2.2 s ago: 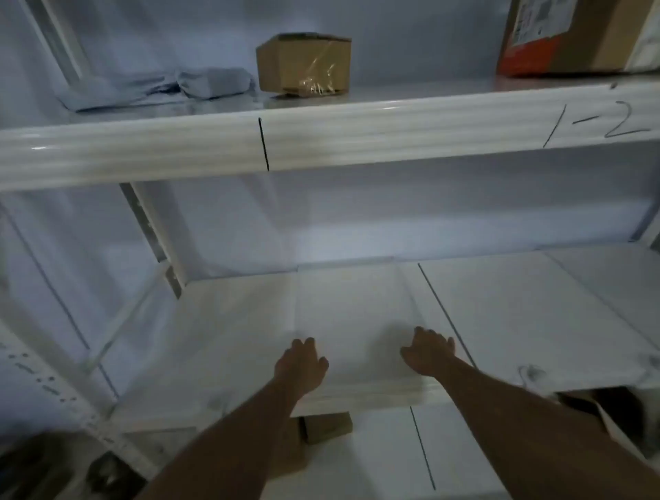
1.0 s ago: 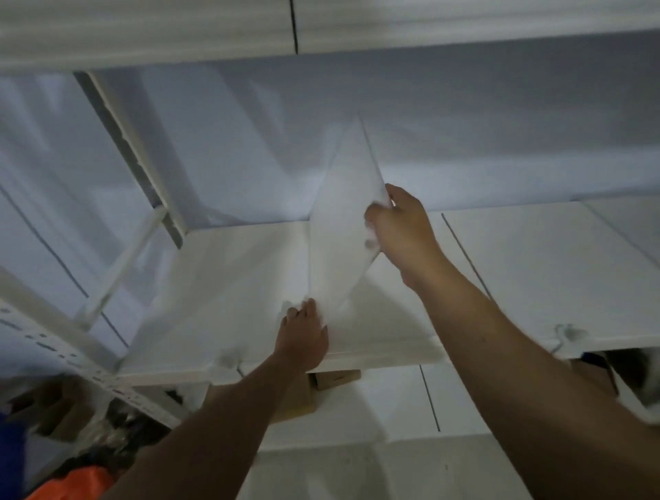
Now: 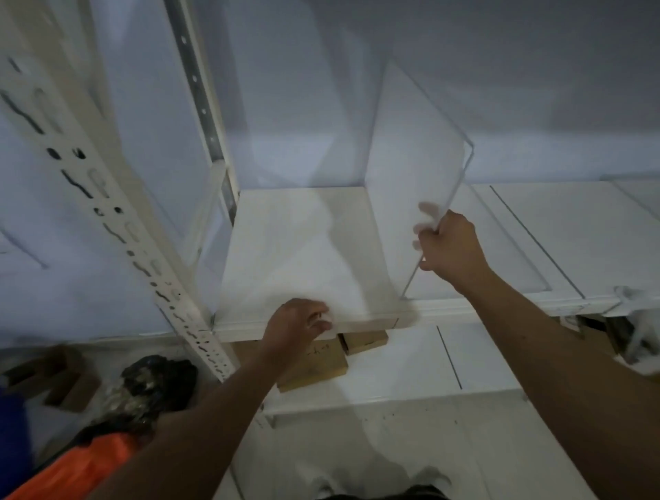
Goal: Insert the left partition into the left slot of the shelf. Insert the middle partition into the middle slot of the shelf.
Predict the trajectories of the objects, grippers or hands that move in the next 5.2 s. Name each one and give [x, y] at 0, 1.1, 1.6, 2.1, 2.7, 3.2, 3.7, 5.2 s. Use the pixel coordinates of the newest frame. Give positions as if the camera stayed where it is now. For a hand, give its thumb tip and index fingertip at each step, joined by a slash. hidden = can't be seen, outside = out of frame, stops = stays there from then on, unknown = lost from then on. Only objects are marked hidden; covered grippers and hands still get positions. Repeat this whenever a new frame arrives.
translucent plastic partition: [412, 175] [329, 164] [325, 169] [325, 165] [323, 176] [322, 182] [321, 178] [245, 191]
translucent plastic partition: [490, 242] [490, 242] [490, 242] [490, 242] [490, 242] [490, 242] [490, 242] [482, 204]
left hand: [331, 321]/[327, 309] [325, 313]/[324, 311] [341, 300]/[322, 280] [320, 299]/[325, 306] [332, 303]/[332, 296] [317, 308]/[321, 318] [325, 317]/[323, 324] [453, 279]/[417, 247]
right hand: [428, 230]/[420, 207] [341, 243]/[335, 209] [325, 243]/[324, 208] [316, 248]/[319, 216] [313, 272]/[321, 242] [316, 260]/[320, 239] [321, 253]/[324, 231] [549, 211]/[543, 194]

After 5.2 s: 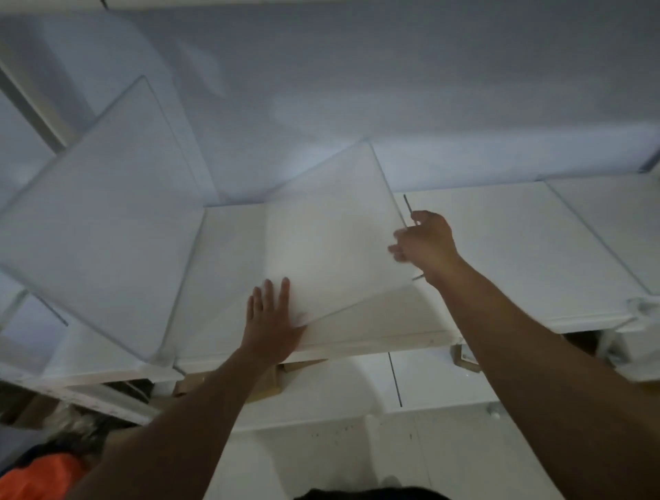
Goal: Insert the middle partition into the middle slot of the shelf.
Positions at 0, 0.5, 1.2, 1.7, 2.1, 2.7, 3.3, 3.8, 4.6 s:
translucent plastic partition: [338, 232] [286, 207] [507, 195] [596, 189] [580, 190] [565, 189] [568, 184] [575, 182] [566, 180]
left hand: [308, 315]/[282, 278] [308, 325]/[308, 302] [486, 327]/[472, 337] [538, 326]/[533, 317] [546, 322]/[532, 320] [548, 316]/[525, 308] [558, 310]/[556, 293] [563, 299]/[606, 322] [553, 304]/[587, 319]
right hand: [400, 239]/[405, 217] [289, 262]/[294, 232] [536, 245]/[520, 207] [627, 233]/[604, 203] [614, 233]/[588, 208] [610, 238]/[592, 202] [606, 243]/[586, 218] [599, 249]/[588, 226] [606, 251]/[590, 225]

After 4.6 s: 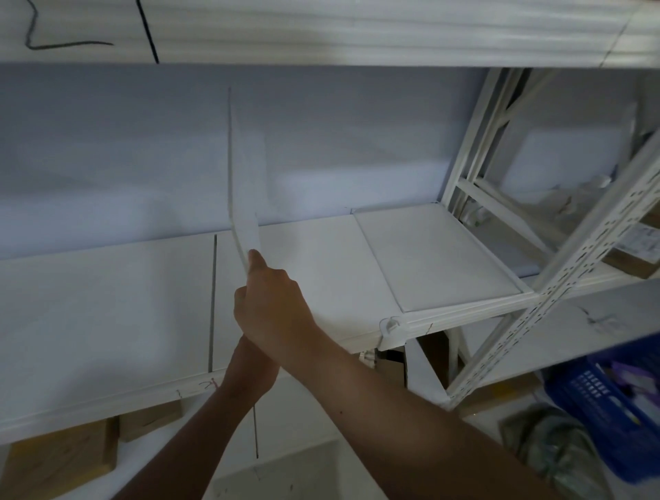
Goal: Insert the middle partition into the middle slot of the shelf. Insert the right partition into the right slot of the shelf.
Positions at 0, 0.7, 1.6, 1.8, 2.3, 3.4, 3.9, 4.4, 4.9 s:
translucent plastic partition: [242, 216] [240, 221] [244, 233] [244, 230] [253, 226] [235, 228] stops
translucent plastic partition: [431, 257] [431, 257] [431, 257] [431, 257] [431, 257] [431, 257] [432, 251] [415, 208] [390, 204]
right hand: [246, 283]/[249, 258] [243, 289]/[245, 256] [250, 292]/[252, 267] [250, 292]/[252, 262] [255, 287]/[257, 265] [487, 276]/[486, 277] [494, 267]/[498, 258] [478, 213]/[482, 183] [425, 246]/[415, 221]

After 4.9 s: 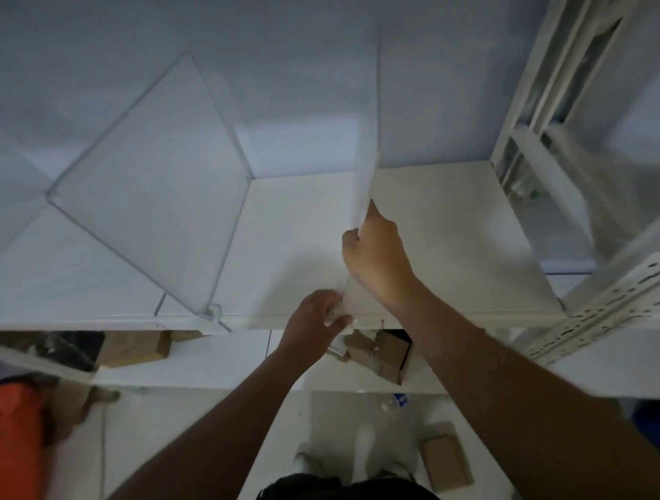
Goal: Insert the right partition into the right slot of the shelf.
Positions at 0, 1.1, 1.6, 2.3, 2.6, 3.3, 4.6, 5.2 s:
translucent plastic partition: [365, 165] [372, 161] [349, 158] [358, 165] [362, 170] [350, 170] [361, 168] [394, 166]
left hand: [348, 314]/[341, 299] [331, 314]/[332, 308] [335, 272]/[339, 255] [337, 282]/[338, 264] [335, 291]/[337, 268] [340, 317]/[332, 292] [341, 316]/[342, 321] [380, 313]/[376, 319]
right hand: [354, 229]/[360, 193] [327, 240]/[336, 197] [311, 236]/[322, 193] [307, 245]/[322, 211] [312, 253]/[328, 221] [314, 248]/[322, 222] [344, 282]/[345, 267] [383, 280]/[382, 273]

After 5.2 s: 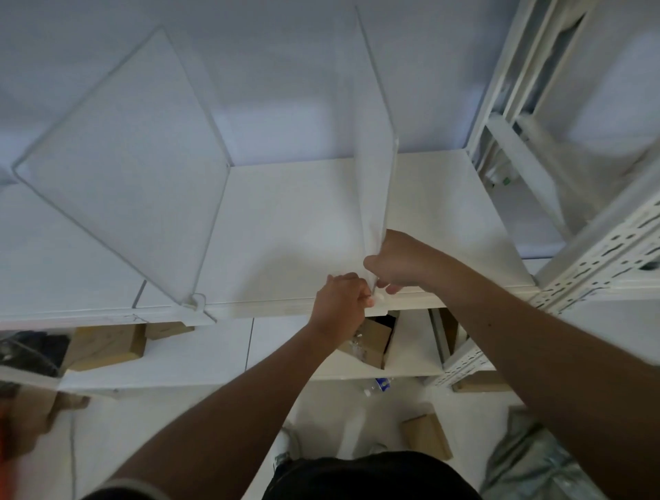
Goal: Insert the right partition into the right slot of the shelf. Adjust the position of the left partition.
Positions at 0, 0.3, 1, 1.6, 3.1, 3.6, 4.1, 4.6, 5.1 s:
translucent plastic partition: [136, 170] [136, 170] [136, 170] [133, 181] [146, 173] [104, 175] [71, 178] [82, 178] [92, 177]
translucent plastic partition: [375, 153] [372, 150] [379, 152] [417, 157] stops
left hand: [368, 295]/[364, 301] [380, 286]/[370, 292] [368, 299]/[366, 295] [174, 332]/[172, 321] [194, 302]/[181, 274] [158, 307]/[138, 281] [125, 307]/[123, 289] [130, 316]/[132, 306] [135, 315]/[136, 307]
right hand: [371, 260]/[369, 255] [369, 260]/[369, 261] [367, 268]/[371, 282] [111, 244]/[153, 196] [120, 246]/[135, 211] [65, 249]/[78, 204] [31, 255]/[44, 200] [43, 252]/[55, 199] [44, 251]/[64, 208]

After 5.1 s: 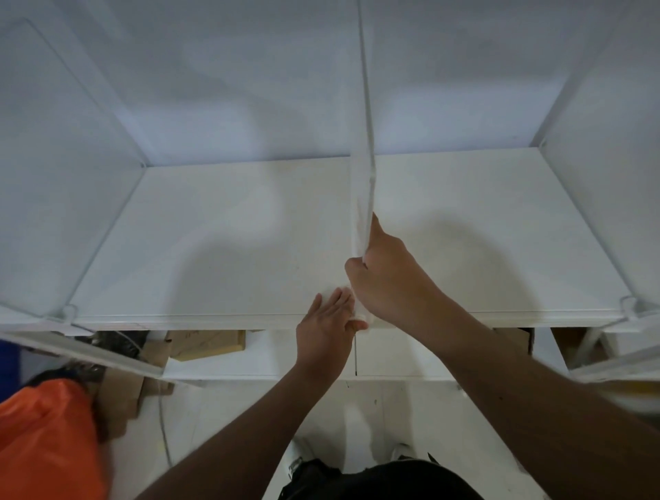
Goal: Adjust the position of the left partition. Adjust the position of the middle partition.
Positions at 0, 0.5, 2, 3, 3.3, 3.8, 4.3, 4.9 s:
translucent plastic partition: [57, 170] [57, 170] outside outside outside [30, 187] [46, 186] [52, 186]
translucent plastic partition: [362, 165] [360, 162] [325, 171] stops
left hand: [360, 321]/[354, 311] [371, 310]/[359, 299] [8, 310]/outside [48, 323]/[52, 319] [74, 324]/[81, 320] [98, 322]/[101, 323] [113, 320]/[118, 322] [115, 316]/[121, 317]
right hand: [347, 254]/[352, 202] [348, 253]/[354, 191] [29, 252]/[67, 198] outside [7, 284]/[38, 236] [34, 283]/[65, 237] [56, 281]/[82, 242] [59, 284]/[77, 219]

